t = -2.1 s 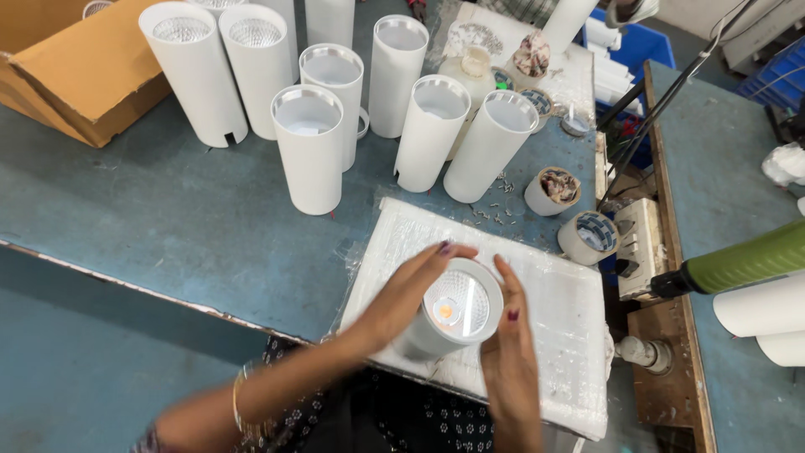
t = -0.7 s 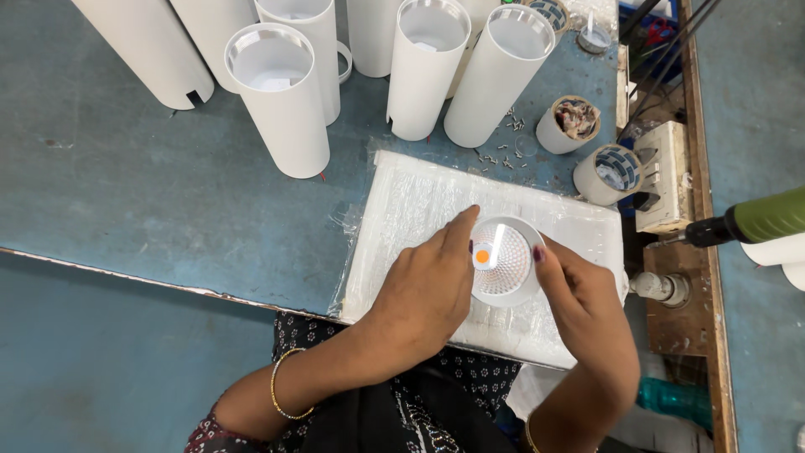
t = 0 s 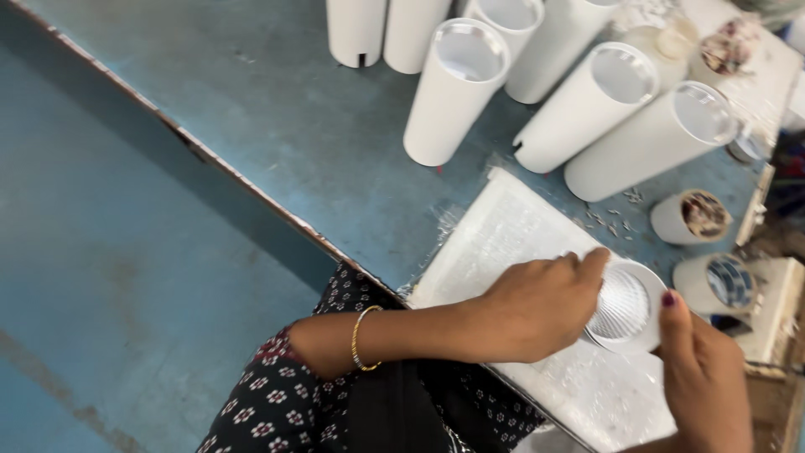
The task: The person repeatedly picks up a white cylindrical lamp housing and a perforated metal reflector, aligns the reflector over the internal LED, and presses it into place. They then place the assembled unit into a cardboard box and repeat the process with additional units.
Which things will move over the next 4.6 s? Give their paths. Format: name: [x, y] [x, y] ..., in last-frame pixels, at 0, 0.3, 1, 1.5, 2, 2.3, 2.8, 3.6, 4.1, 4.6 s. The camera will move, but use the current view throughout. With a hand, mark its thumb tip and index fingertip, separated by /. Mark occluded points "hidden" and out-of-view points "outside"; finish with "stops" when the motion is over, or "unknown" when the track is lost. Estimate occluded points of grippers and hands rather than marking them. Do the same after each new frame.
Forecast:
white cylindrical lamp housing: [606, 308] [619, 310] [586, 328] [580, 322] [578, 317] [579, 315] [567, 318] [559, 315] [561, 327] [578, 322]
faceted silver reflector: [619, 305] [630, 309] [596, 329] [589, 321] [586, 314] [588, 313] [574, 317] [575, 340] [567, 329] [585, 320]
white threaded retaining ring: [625, 306] [638, 310] [602, 332] [593, 324] [590, 317] [592, 317] [577, 321] [579, 348] [570, 334] [589, 324]
left hand: [582, 307]/[591, 255] [613, 284]/[604, 258] [579, 300]/[568, 283] [583, 301]/[587, 261] [576, 282]/[551, 278] [565, 291]/[548, 274] [581, 288]/[551, 273] [545, 337]/[570, 271] [557, 296]/[552, 277] [554, 320]/[567, 262]
right hand: [672, 310]/[654, 316] [667, 329]/[667, 286] [636, 342]/[633, 324] [635, 328]/[626, 317] [627, 329]/[632, 313] [628, 303]/[627, 301] [615, 322]/[621, 300] [615, 322]/[620, 328] [597, 347]/[609, 325] [632, 327]/[622, 331]

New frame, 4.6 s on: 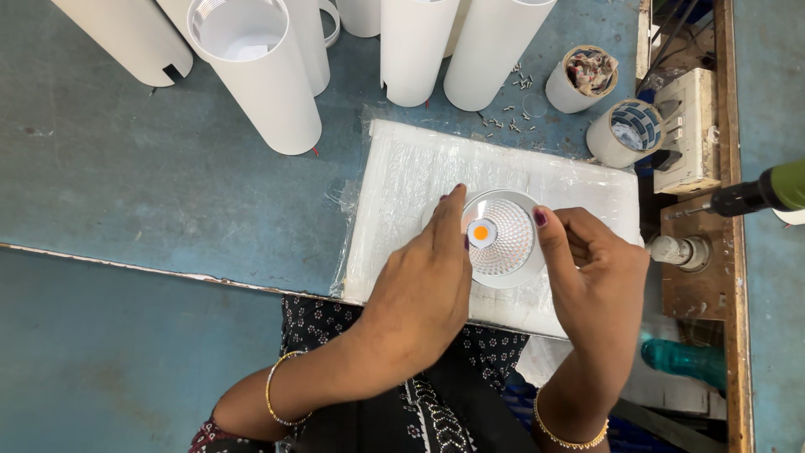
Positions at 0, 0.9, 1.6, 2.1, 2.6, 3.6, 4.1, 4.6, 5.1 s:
white cylindrical lamp housing: [493, 242] [504, 242] [491, 213] [502, 206] [503, 190] [494, 200] [497, 202] stops
faceted silver reflector: [498, 237] [515, 240] [504, 205] [514, 202] [512, 183] [515, 193] [516, 196] [521, 195] [520, 191]
white threaded retaining ring: [503, 238] [519, 243] [508, 201] [517, 198] [518, 181] [519, 192] stops
left hand: [463, 254]/[454, 191] [488, 241]/[481, 189] [479, 171]/[467, 188] [499, 182]/[483, 165] [501, 194]/[484, 135] [490, 260]/[491, 149] stops
right hand: [546, 220]/[543, 226] [555, 218]/[552, 228] [553, 203]/[545, 194] [549, 184]/[554, 188] [553, 144]/[571, 176] [517, 221]/[528, 144] [504, 248]/[480, 164] [510, 251]/[480, 157] [532, 249]/[473, 195]

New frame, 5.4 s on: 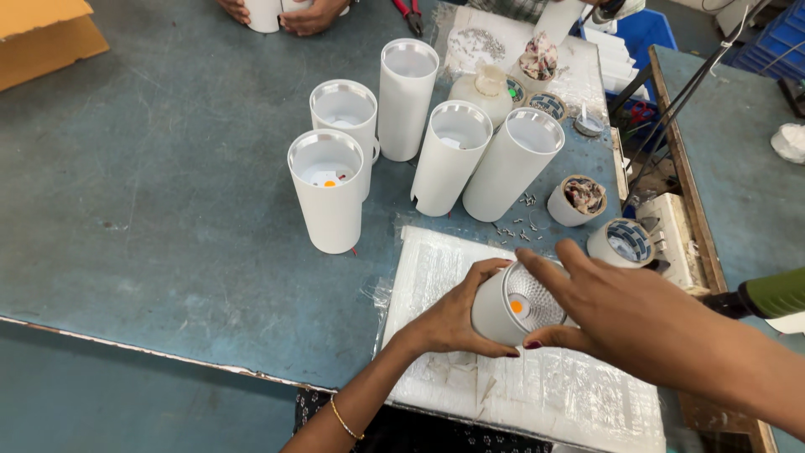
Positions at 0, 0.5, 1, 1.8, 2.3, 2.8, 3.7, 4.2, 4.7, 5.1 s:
white cylindrical lamp housing: [513, 306] [511, 307] [510, 309] [511, 315] [510, 315] [519, 319] [512, 348] [510, 352] [512, 361] [513, 344]
faceted silver reflector: [535, 297] [533, 298] [533, 300] [534, 311] [534, 310] [536, 319] [534, 343] [529, 352] [531, 367] [533, 342]
left hand: [510, 359]/[504, 262] [508, 362]/[504, 262] [508, 366]/[505, 271] [507, 370]/[505, 273] [507, 370]/[505, 274] [509, 373]/[510, 279] [500, 402]/[514, 304] [498, 406]/[514, 308] [497, 411]/[518, 314] [500, 399]/[515, 301]
right hand: [548, 344]/[541, 261] [543, 338]/[535, 266] [541, 339]/[545, 265] [571, 364]/[504, 286] [550, 360]/[521, 264] [567, 395]/[566, 315] [549, 393]/[519, 321] [582, 400]/[522, 322] [597, 401]/[551, 347] [564, 388]/[521, 318]

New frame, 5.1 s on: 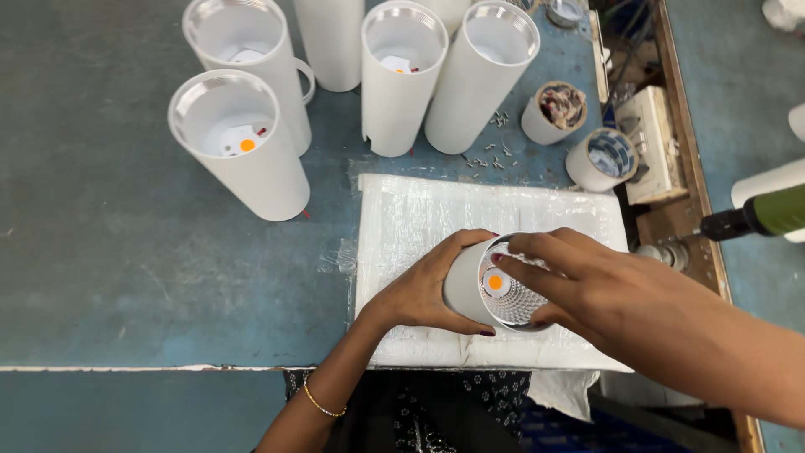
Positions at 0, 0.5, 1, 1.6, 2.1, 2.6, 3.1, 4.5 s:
white cylindrical lamp housing: [493, 282] [494, 285] [488, 257] [485, 255] [492, 270] [496, 270] [497, 272] [499, 265]
faceted silver reflector: [513, 284] [515, 290] [503, 252] [509, 264] [515, 272] [517, 269] [521, 270] [525, 269]
left hand: [484, 338]/[491, 237] [484, 339]/[493, 238] [483, 314]/[484, 216] [481, 311]/[484, 214] [485, 325]/[491, 227] [486, 327]/[496, 227] [487, 328]/[494, 225] [491, 324]/[500, 222]
right hand: [548, 327]/[499, 261] [577, 319]/[512, 264] [562, 278]/[555, 232] [524, 288]/[494, 241] [536, 309]/[497, 246] [536, 292]/[515, 252] [545, 310]/[503, 249] [533, 301]/[499, 249]

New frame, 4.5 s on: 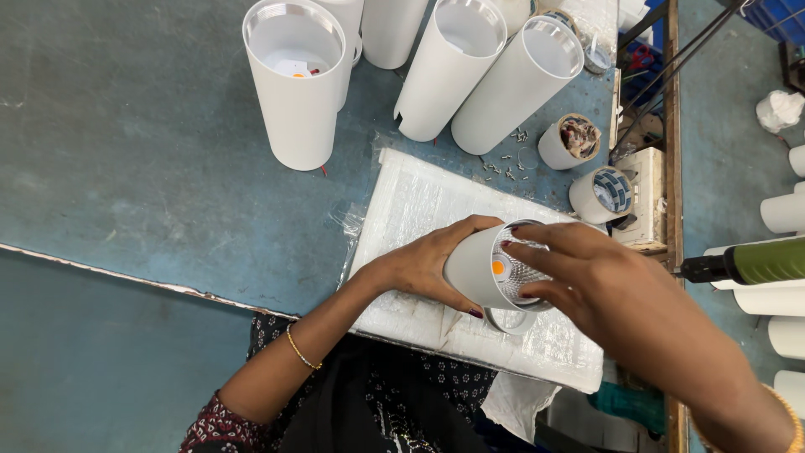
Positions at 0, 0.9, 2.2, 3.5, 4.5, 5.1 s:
white cylindrical lamp housing: [493, 267] [495, 282] [499, 256] [504, 260] [445, 265] [448, 265]
faceted silver reflector: [525, 267] [519, 282] [520, 253] [533, 254] [447, 243] [452, 265]
white threaded retaining ring: [511, 312] hidden [642, 278] [545, 257] [488, 264] [489, 262]
left hand: [473, 320]/[502, 228] [471, 331]/[503, 238] [477, 311]/[502, 219] [482, 314]/[507, 221] [440, 311]/[456, 217] [442, 308]/[462, 227]
right hand: [526, 298]/[505, 244] [537, 323]/[527, 278] [616, 335]/[635, 222] [516, 303]/[535, 208] [451, 265]/[506, 204] [485, 304]/[466, 248]

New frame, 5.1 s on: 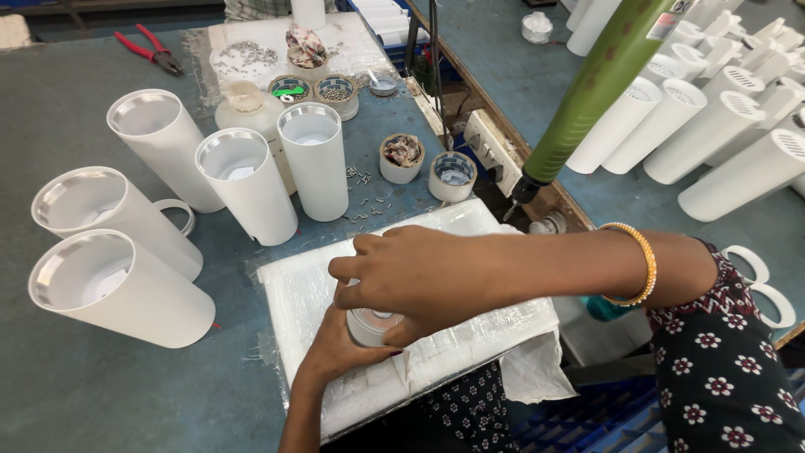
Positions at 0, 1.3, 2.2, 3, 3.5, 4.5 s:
white cylindrical lamp housing: [377, 315] [380, 314] [382, 308] [390, 297] [398, 296] [403, 290]
faceted silver reflector: [380, 312] [380, 309] [379, 295] [394, 284] [407, 280] [416, 273]
white threaded retaining ring: [380, 298] [380, 298] [383, 293] [388, 286] [397, 281] [404, 277]
left hand: [395, 354]/[369, 276] [396, 355]/[366, 272] [401, 352]/[369, 270] [404, 347]/[374, 262] [412, 346]/[382, 261] [417, 341]/[385, 255]
right hand: [392, 335]/[348, 304] [427, 324]/[342, 311] [377, 330]/[340, 249] [400, 322]/[345, 251] [384, 324]/[376, 249] [410, 316]/[389, 239]

